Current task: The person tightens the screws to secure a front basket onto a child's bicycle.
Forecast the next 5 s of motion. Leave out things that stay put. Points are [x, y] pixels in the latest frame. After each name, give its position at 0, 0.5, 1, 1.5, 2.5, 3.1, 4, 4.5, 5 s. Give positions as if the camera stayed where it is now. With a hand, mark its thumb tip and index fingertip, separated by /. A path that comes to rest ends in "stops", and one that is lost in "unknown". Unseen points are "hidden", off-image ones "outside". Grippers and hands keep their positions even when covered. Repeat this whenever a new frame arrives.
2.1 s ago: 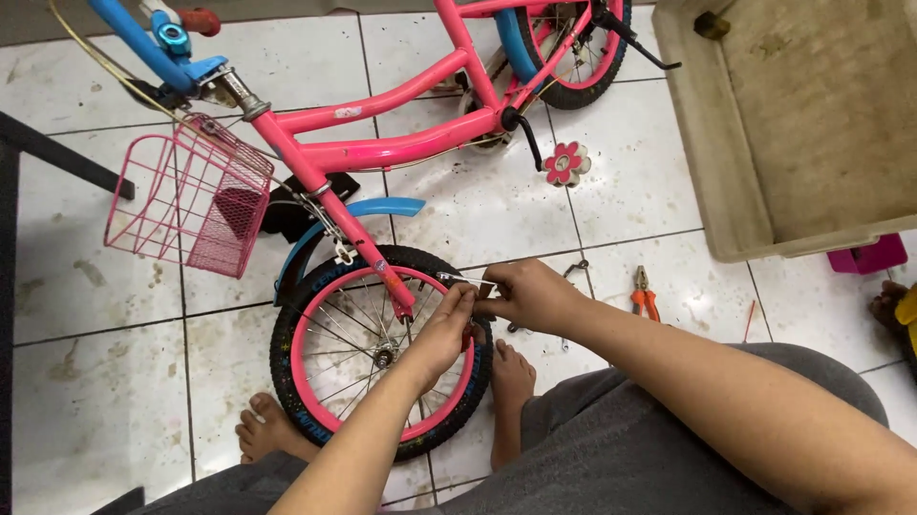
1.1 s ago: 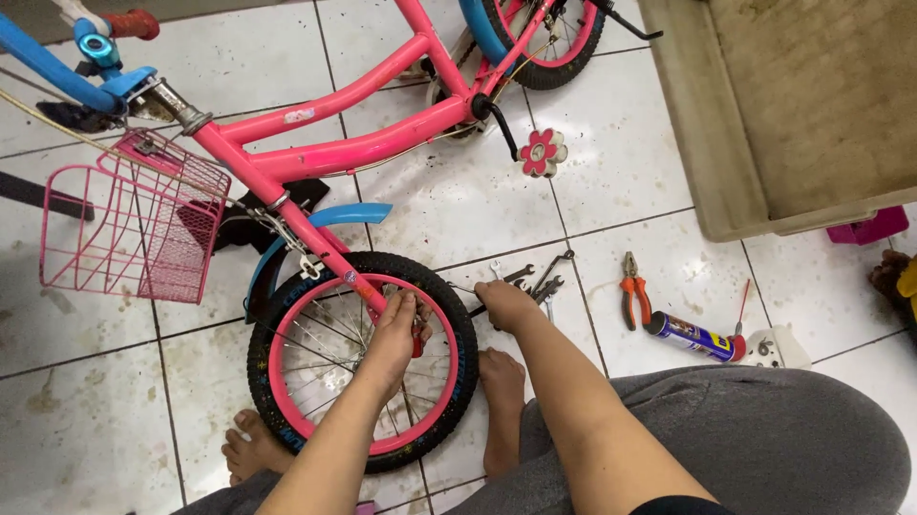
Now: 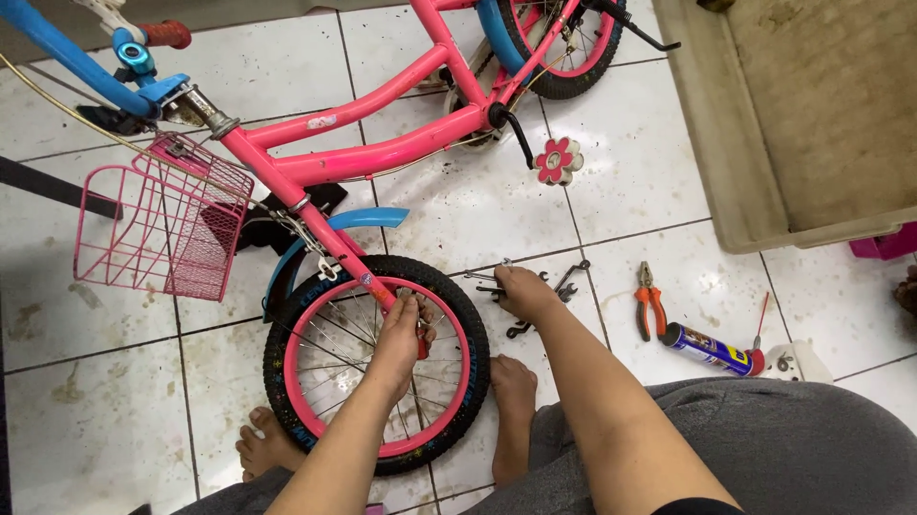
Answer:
small silver wrench: [481, 276] [563, 232] [621, 279] [624, 280] [629, 282] [613, 278] [675, 304] [535, 238] [361, 335]
black open-end wrench: [497, 292] [524, 265] [570, 256] [594, 269] [605, 261] [588, 259] [735, 304] hidden hidden
left hand: [407, 298]/[420, 303] [407, 299]/[421, 302] [411, 299]/[423, 302] [415, 298]/[426, 303] [413, 299]/[423, 304] [414, 300]/[425, 305] [416, 301]/[427, 306] [411, 306]/[423, 310] [346, 355]/[354, 356]
right hand: [506, 298]/[504, 288] [531, 255]/[547, 256] [589, 259]/[608, 274] [587, 282]/[586, 289] [590, 269]/[612, 283] [576, 268]/[597, 280] [645, 271]/[653, 293] [508, 250]/[523, 262] [352, 366]/[377, 356]

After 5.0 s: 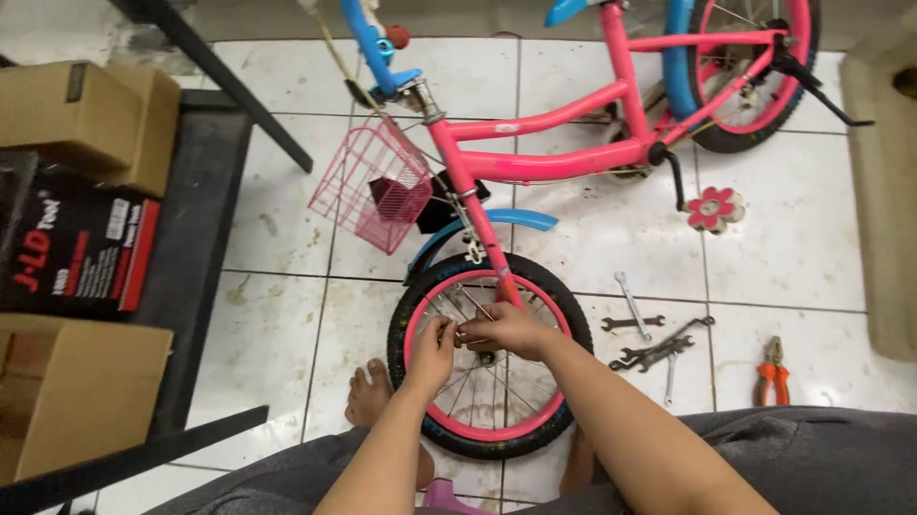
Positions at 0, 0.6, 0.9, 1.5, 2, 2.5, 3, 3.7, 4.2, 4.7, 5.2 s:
pink wire basket: [372, 186] [372, 186] [372, 186] [372, 186] [372, 186] [372, 186] [372, 186] [365, 210] [368, 210] [370, 219] [383, 218]
small silver wrench: [476, 305] [402, 312] [393, 317] [395, 320] [395, 326] hidden hidden hidden hidden hidden hidden
left hand: [452, 321]/[457, 326] [329, 380]/[331, 385] [330, 381]/[329, 386] [338, 379]/[330, 379] [329, 379]/[320, 377] [299, 299]/[306, 293] [281, 228]/[290, 228] [339, 162]/[339, 166] [349, 158]/[352, 174] [361, 157]/[359, 157] [375, 162]/[387, 157]
right hand: [462, 329]/[485, 327] [392, 339]/[413, 338] [388, 341]/[406, 340] [391, 343]/[409, 341] [388, 342]/[409, 354] [436, 304]/[479, 308] [447, 192]/[454, 192] [432, 163]/[429, 165] [419, 155]/[417, 157] [410, 149]/[405, 151] [410, 149]/[408, 150]

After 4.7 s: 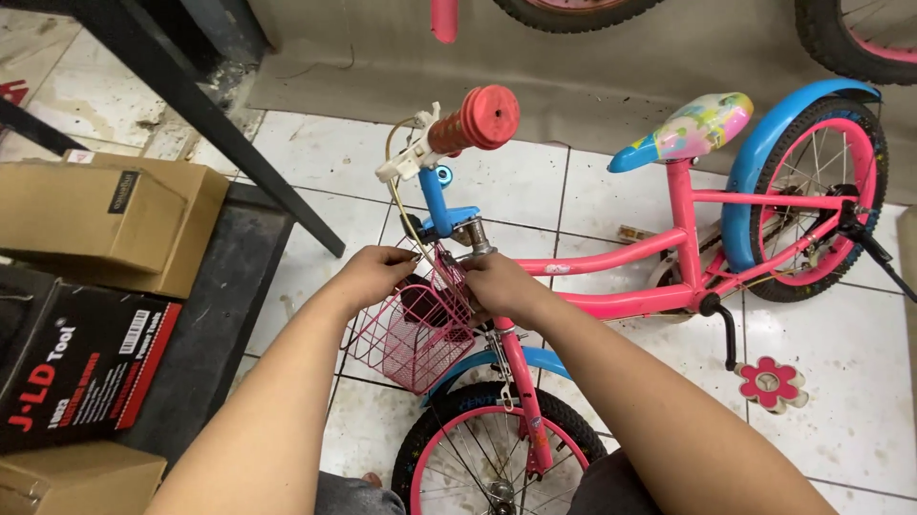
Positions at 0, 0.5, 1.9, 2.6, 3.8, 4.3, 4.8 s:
left hand: [412, 265]/[407, 258] [424, 266]/[434, 258] [414, 264]/[427, 254] [417, 264]/[424, 255] [414, 270]/[422, 260] [411, 274]/[413, 265] [414, 282]/[407, 260]
right hand: [468, 277]/[459, 268] [468, 279]/[462, 269] [460, 266]/[458, 255] [451, 273]/[447, 258] [434, 284]/[436, 268] [437, 284]/[432, 268] [442, 279]/[435, 269]

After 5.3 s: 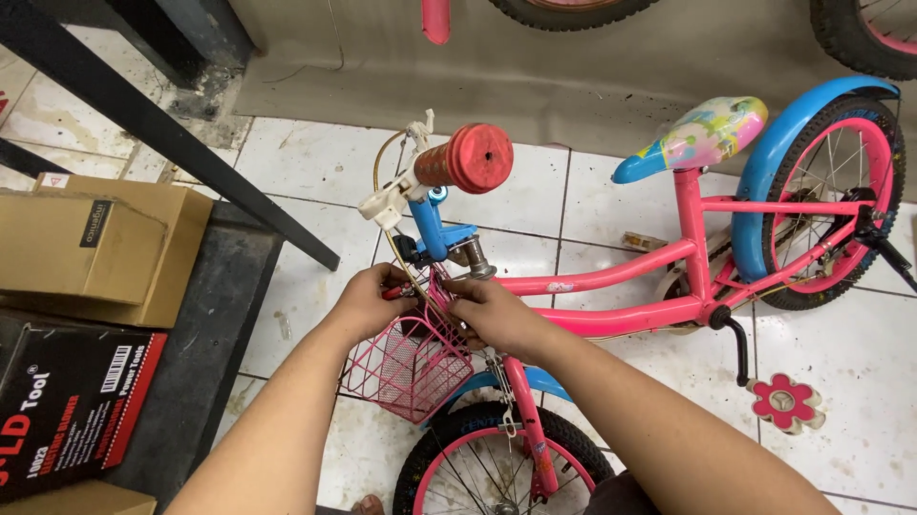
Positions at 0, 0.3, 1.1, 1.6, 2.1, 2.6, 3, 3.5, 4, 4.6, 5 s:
red-handled screwdriver: [397, 292] [397, 295] [413, 291] [410, 281] [421, 279] [423, 282] [431, 277] [426, 282] [414, 283] [431, 278] [430, 278]
left hand: [414, 308]/[404, 285] [419, 310]/[405, 288] [408, 306]/[415, 282] [419, 297]/[408, 270] [410, 275]/[415, 277] [413, 266]/[417, 284] [423, 279]/[413, 282] [410, 261]/[425, 302] [410, 264]/[417, 284] [408, 257]/[414, 273] [413, 267]/[422, 285]

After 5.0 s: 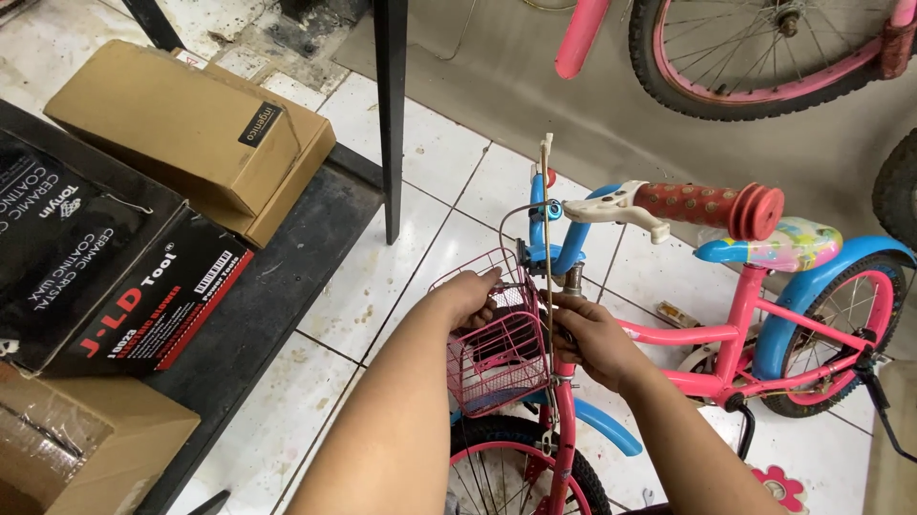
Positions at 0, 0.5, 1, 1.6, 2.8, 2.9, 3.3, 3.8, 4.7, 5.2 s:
left hand: [496, 272]/[486, 291] [500, 281]/[476, 285] [491, 268]/[492, 305] [511, 291]/[496, 298] [508, 291]/[504, 301] [510, 290]/[504, 303] [502, 282]/[495, 291] [506, 314]/[497, 287] [508, 293]/[494, 284] [511, 276]/[501, 299]

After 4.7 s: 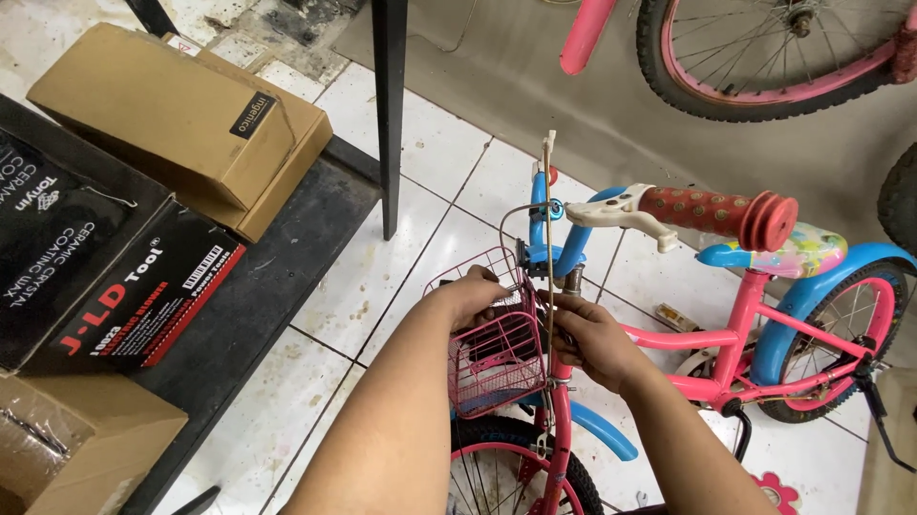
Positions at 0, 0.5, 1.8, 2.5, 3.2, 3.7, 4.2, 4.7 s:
left hand: [506, 294]/[492, 283] [510, 277]/[499, 300] [503, 278]/[490, 309] [500, 273]/[488, 309] [501, 267]/[490, 301] [501, 270]/[491, 300] [520, 296]/[509, 288] [513, 287]/[516, 280]

